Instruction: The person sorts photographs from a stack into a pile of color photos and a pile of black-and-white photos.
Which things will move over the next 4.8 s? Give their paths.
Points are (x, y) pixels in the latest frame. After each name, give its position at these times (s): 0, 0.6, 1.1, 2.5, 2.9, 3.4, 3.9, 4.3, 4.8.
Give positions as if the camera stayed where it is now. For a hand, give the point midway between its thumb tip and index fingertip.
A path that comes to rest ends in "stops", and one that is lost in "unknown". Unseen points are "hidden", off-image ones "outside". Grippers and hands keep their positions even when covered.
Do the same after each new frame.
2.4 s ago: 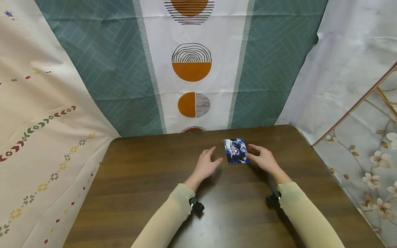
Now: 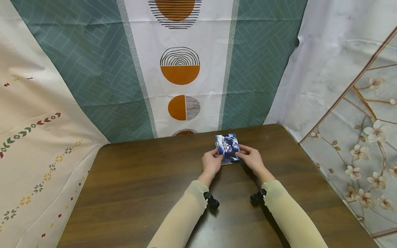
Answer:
blue and white color photo: (228, 147) (220, 147) (201, 147) (156, 154) stops
left hand: (218, 151) (210, 151) (191, 153) (145, 159) (147, 158) stops
right hand: (236, 149) (228, 149) (208, 150) (162, 155) (163, 155) (163, 155) (163, 155) (163, 155) (168, 155)

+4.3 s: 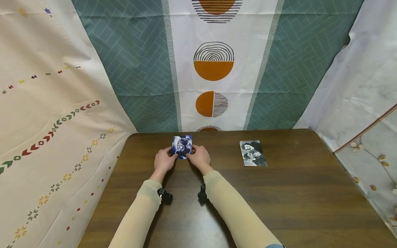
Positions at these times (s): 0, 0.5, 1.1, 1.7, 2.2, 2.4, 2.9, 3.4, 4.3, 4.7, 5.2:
left hand: (172, 151) (174, 149) (197, 151) (228, 155) (238, 156) (239, 155) (242, 158) (242, 158) (242, 156) (240, 155) (232, 154)
right hand: (187, 150) (192, 150) (213, 150) (241, 148) (259, 149) (261, 151) (261, 155) (261, 155) (262, 154) (260, 153) (252, 153)

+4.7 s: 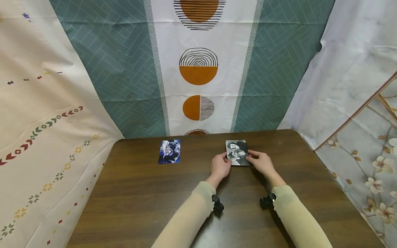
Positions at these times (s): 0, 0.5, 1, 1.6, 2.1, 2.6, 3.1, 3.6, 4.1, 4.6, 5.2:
black-and-white portrait photo: (238, 152) (230, 152) (217, 151) (201, 151) stops
left hand: (227, 156) (220, 156) (206, 155) (191, 156) (191, 154) stops
right hand: (246, 154) (238, 154) (225, 153) (209, 154) (208, 153) (208, 151) (208, 151) (207, 152) (207, 152) (208, 153) (212, 149)

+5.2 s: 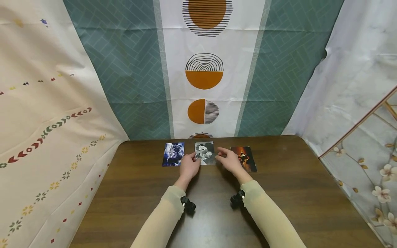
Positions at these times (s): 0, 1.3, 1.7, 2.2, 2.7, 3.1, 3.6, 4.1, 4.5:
left hand: (196, 156) (230, 163) (232, 163) stops
right hand: (216, 153) (251, 159) (250, 160) (250, 161) (250, 161) (250, 161) (251, 160) (254, 158) (254, 158)

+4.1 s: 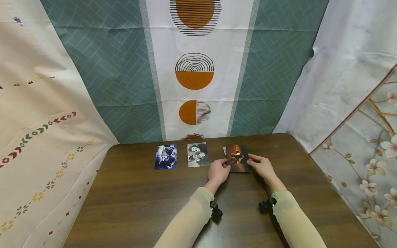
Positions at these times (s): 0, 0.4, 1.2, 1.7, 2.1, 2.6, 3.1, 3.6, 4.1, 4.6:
dark orange color photo: (238, 158) (238, 157) (226, 156) (209, 157) (195, 157) (182, 158) (169, 159) (164, 159) (165, 154) (165, 155)
left hand: (227, 162) (227, 162) (214, 161) (197, 162) (184, 163) (171, 165) (158, 167) (153, 166) (155, 161) (156, 162)
right hand: (246, 158) (247, 158) (235, 157) (218, 159) (204, 160) (189, 163) (177, 165) (171, 164) (171, 161) (170, 161)

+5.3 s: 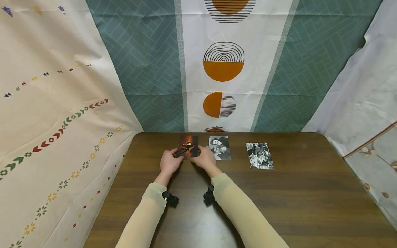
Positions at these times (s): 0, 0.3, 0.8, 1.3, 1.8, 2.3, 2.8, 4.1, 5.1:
left hand: (178, 153) (178, 153) (177, 152) (190, 152) (216, 159) (238, 164) (249, 162) (251, 162) (247, 161)
right hand: (193, 153) (192, 152) (193, 152) (206, 152) (232, 156) (256, 156) (271, 157) (269, 157) (268, 159)

